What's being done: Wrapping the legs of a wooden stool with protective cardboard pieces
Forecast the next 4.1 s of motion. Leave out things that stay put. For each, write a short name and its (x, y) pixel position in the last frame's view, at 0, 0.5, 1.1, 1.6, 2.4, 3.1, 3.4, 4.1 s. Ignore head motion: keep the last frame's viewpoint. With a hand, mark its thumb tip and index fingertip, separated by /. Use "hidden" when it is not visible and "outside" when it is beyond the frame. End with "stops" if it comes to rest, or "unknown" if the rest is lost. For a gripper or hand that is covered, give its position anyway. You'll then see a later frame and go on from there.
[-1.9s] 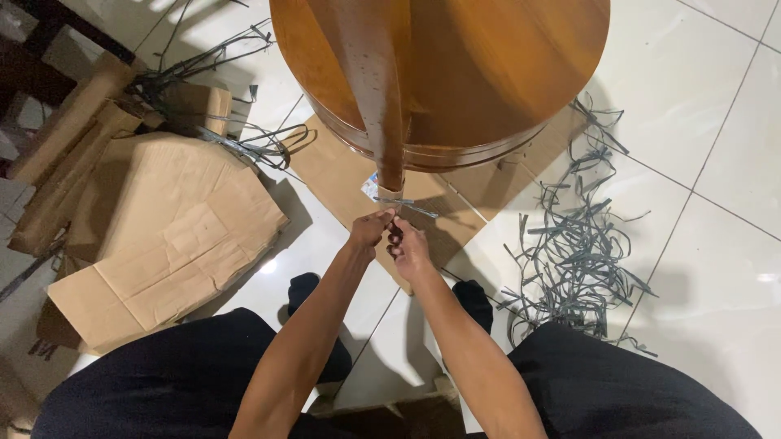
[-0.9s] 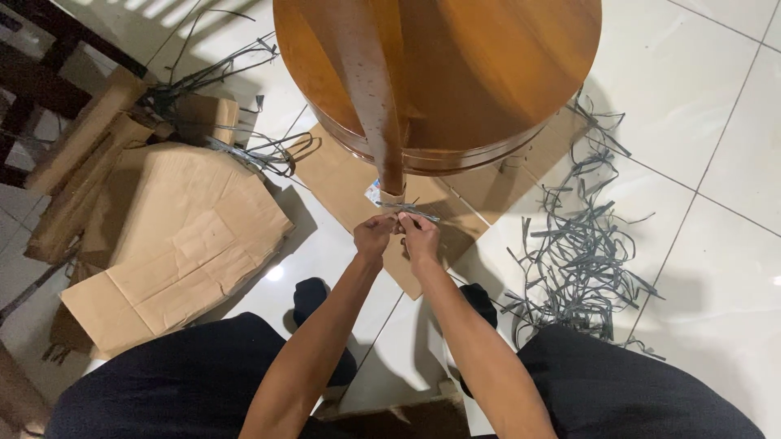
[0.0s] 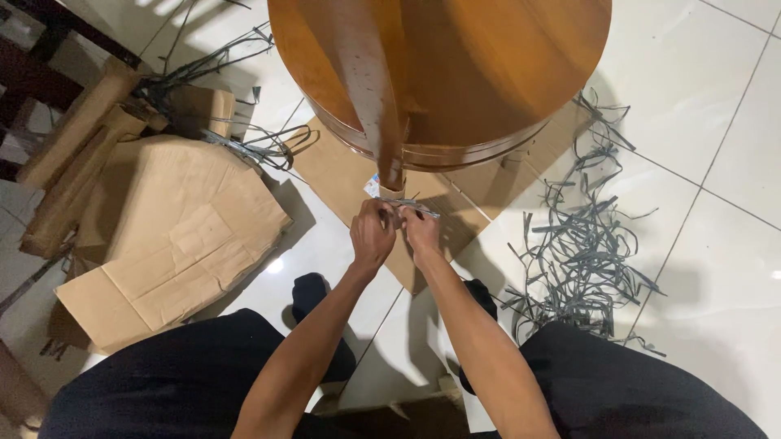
gray plastic tie strip: hidden hidden (522, 230) (462, 204) (386, 212) (385, 235) (396, 246) (387, 242)
left hand: (394, 209)/(386, 211) (382, 209)/(380, 207) (383, 240)/(377, 233) (369, 233)/(367, 226) (361, 212)/(361, 213) (375, 231)/(375, 231) (387, 219)/(395, 225) (384, 225)/(387, 236)
right hand: (402, 211)/(401, 218) (411, 209)/(407, 212) (520, 245)/(526, 242) (470, 206)/(471, 208) (419, 206)/(417, 207) (392, 227)/(386, 232) (386, 222)/(394, 225) (404, 228)/(402, 234)

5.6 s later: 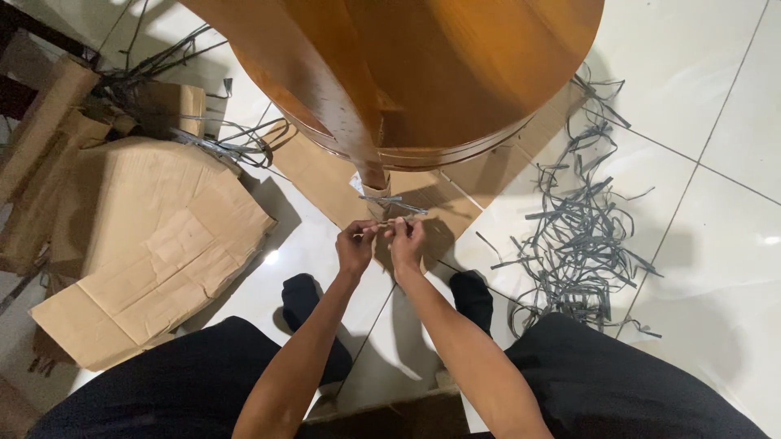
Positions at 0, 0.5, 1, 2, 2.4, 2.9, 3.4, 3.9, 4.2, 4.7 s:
gray plastic tie strip: (383, 224) (389, 211) (380, 211) (385, 208) (384, 210) stops
left hand: (377, 227)/(376, 222) (367, 219)/(366, 219) (372, 220)/(371, 219) (374, 211)/(372, 212) (381, 210)/(373, 211) (382, 213)/(377, 213) (382, 215)/(377, 212) (377, 218)/(378, 220) stops
right hand: (399, 218)/(400, 223) (419, 202)/(412, 206) (389, 212)/(392, 219) (392, 219)/(390, 225) (388, 213)/(392, 211) (384, 211)/(388, 212) (381, 215)/(383, 217) stops

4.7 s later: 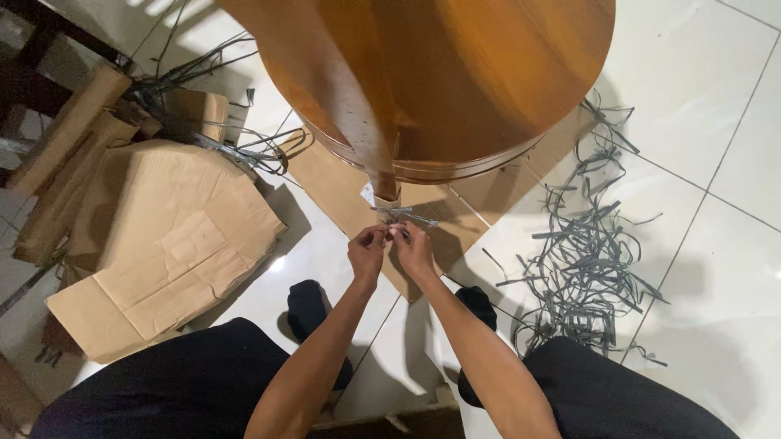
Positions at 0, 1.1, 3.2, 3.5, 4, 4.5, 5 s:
gray plastic tie strip: (392, 227) (418, 190) stops
dark gray plastic tie strip: hidden hidden hidden hidden hidden (656, 238) (520, 297)
left hand: (384, 230)/(387, 228) (373, 216)/(337, 183) unknown
right hand: (394, 231)/(391, 228) (526, 169)/(540, 174) (630, 215)/(636, 193) (711, 277)/(713, 249) (655, 292)/(653, 289) (651, 242)/(648, 248) (545, 283)/(546, 285)

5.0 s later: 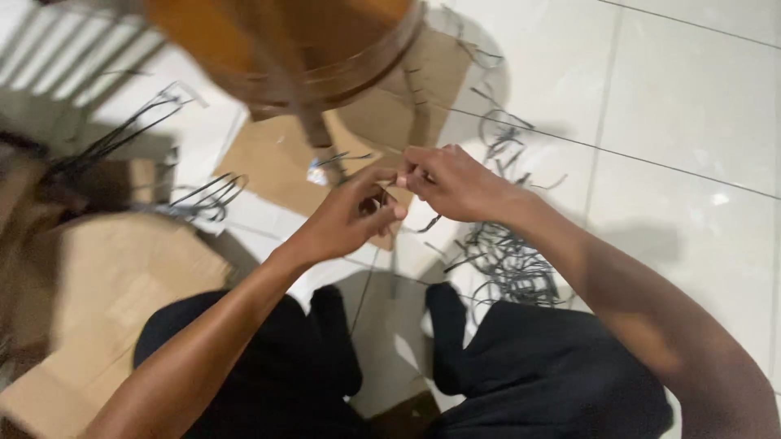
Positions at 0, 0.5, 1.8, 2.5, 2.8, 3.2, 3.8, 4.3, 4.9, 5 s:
dark gray plastic tie strip: (400, 195) (337, 197) (345, 207) (344, 219) (349, 219) (345, 217) (339, 210) (345, 224) stops
left hand: (391, 208)/(391, 170) (277, 220)/(284, 233) (336, 213)/(338, 213) (345, 214)/(344, 220) (348, 214)/(348, 218) (344, 212)/(343, 212) (343, 215)/(342, 203) (345, 215)/(346, 223) (343, 212)/(337, 221) (340, 213)/(336, 222)
right hand: (414, 180)/(417, 183) (397, 182)/(402, 188) (360, 198)/(359, 206) (340, 229)/(336, 235) (354, 217)/(354, 221) (354, 218)/(353, 220) (340, 209)/(343, 213) (351, 216)/(351, 218) stops

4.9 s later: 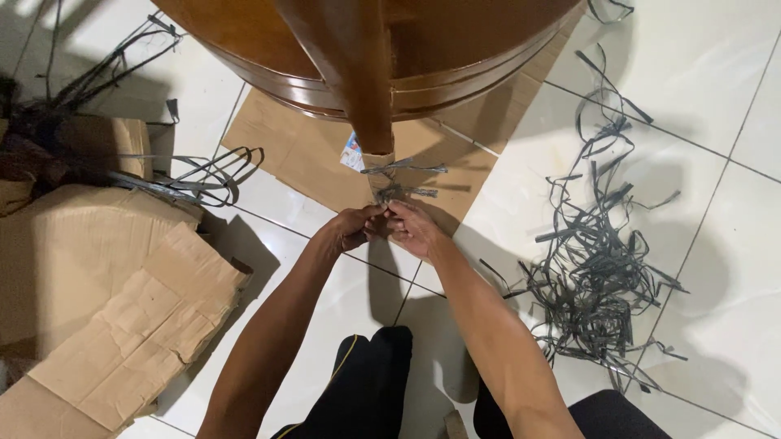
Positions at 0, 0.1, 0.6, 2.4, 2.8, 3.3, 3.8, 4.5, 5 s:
dark gray plastic tie strip: (386, 212) (385, 211) (388, 206) (379, 190) (386, 193) (386, 192) (385, 190) (376, 196) (378, 193)
left hand: (387, 202)/(379, 212) (384, 203)/(377, 213) (383, 212)/(374, 212) (368, 204)/(365, 207) (381, 192)/(379, 199) (388, 190)/(383, 192) (382, 196)/(384, 194) (373, 201)/(374, 193) (375, 193)/(375, 196)
right hand: (390, 202)/(389, 206) (391, 201)/(390, 204) (405, 196)/(402, 198) (391, 190)/(399, 185) (395, 194)/(395, 200) (392, 193)/(396, 193) (384, 188)/(390, 187) (380, 202)/(380, 196) (386, 193)/(382, 197)

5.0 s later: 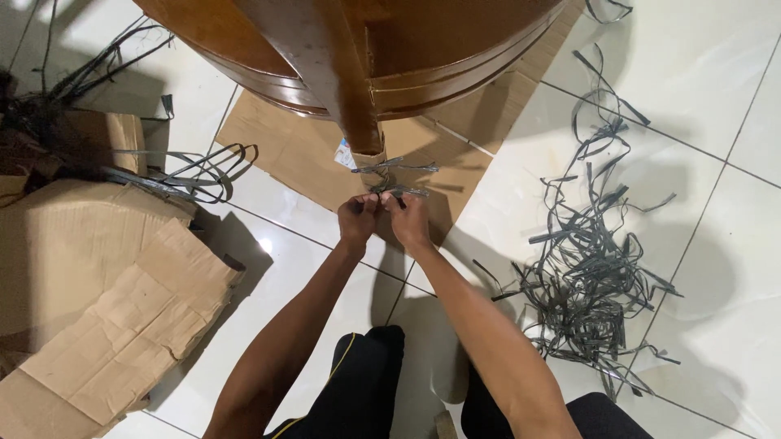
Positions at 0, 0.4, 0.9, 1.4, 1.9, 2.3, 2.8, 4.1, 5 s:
creased rectangular cardboard sheet: (116, 335) (116, 335) (116, 335) (116, 335) (116, 335) (116, 335) (139, 360) outside outside
large rounded cardboard piece: (76, 246) (76, 246) (76, 246) (76, 246) (76, 246) (76, 246) (76, 246) (34, 420) (87, 378)
small cardboard piece with blue print: hidden hidden hidden hidden hidden hidden hidden (90, 412) (222, 347)
left hand: (376, 196)/(376, 199) (362, 195)/(366, 198) (360, 282)/(356, 276) (195, 407)/(211, 394) outside outside outside outside (177, 420)/(115, 421)
right hand: (388, 197)/(384, 201) (403, 192)/(394, 196) (446, 270)/(444, 269) (417, 287)/(417, 285) (321, 361)/(311, 354) (296, 369)/(290, 364) (259, 284)/(282, 251) outside (235, 363)/(237, 355)

